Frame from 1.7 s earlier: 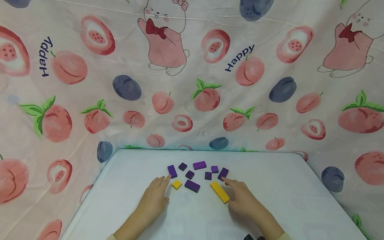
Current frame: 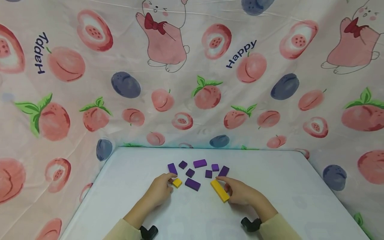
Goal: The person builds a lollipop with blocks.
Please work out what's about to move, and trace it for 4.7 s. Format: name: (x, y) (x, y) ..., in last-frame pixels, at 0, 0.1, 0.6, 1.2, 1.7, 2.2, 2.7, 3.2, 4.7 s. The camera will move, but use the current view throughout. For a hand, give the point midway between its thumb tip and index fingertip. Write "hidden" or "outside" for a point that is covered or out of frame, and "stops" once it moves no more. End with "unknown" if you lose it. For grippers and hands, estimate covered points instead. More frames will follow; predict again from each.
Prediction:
small yellow cube: (177, 183) (177, 183) (177, 182) (177, 183) (177, 183) (177, 182) (178, 184) (180, 186) (188, 192)
long yellow block: (220, 191) (220, 191) (220, 190) (221, 191) (221, 192) (220, 192) (219, 195) (215, 198) (205, 211)
left hand: (176, 181) (177, 182) (178, 182) (178, 182) (177, 183) (177, 183) (179, 184) (180, 186) (188, 193)
right hand: (223, 190) (222, 190) (221, 191) (222, 191) (222, 192) (221, 193) (220, 195) (216, 198) (205, 211)

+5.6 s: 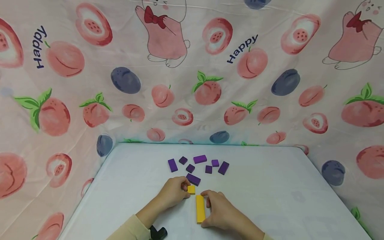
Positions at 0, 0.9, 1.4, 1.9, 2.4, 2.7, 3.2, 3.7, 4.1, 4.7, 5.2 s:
left hand: (192, 191) (192, 190) (192, 190) (194, 191) (195, 191) (195, 191) (196, 191) (196, 191) (195, 190) (192, 186) (190, 180)

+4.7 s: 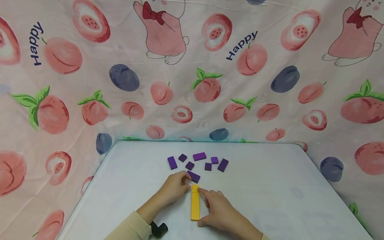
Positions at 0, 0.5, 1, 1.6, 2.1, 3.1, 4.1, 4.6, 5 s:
left hand: (192, 183) (189, 178) (190, 175) (191, 176) stops

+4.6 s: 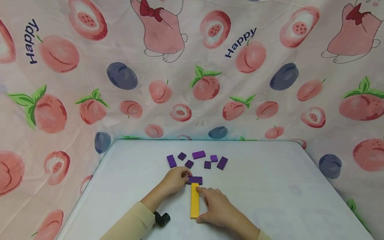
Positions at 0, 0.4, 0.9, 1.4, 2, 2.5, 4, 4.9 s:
left hand: (191, 177) (191, 177) (192, 177) (192, 177) (191, 176) (192, 179) (197, 189) (197, 190)

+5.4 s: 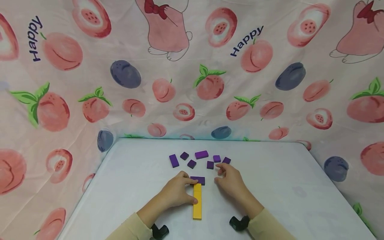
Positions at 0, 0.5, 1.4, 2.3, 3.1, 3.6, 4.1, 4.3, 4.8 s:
dark purple square block: (210, 165) (210, 165) (210, 165) (210, 164) (206, 167) (204, 169) (202, 172) stops
right hand: (216, 172) (216, 167) (214, 165) (213, 165) (209, 167) (207, 169) stops

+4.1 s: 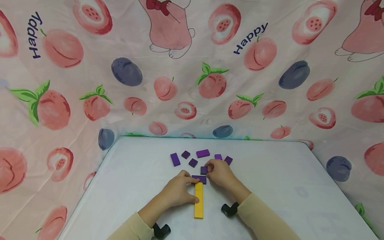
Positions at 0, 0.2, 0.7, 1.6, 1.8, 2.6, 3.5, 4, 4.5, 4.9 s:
right hand: (207, 171) (206, 171) (206, 169) (205, 170) (205, 171) (205, 170) (209, 169) (214, 167) (219, 165) (223, 164)

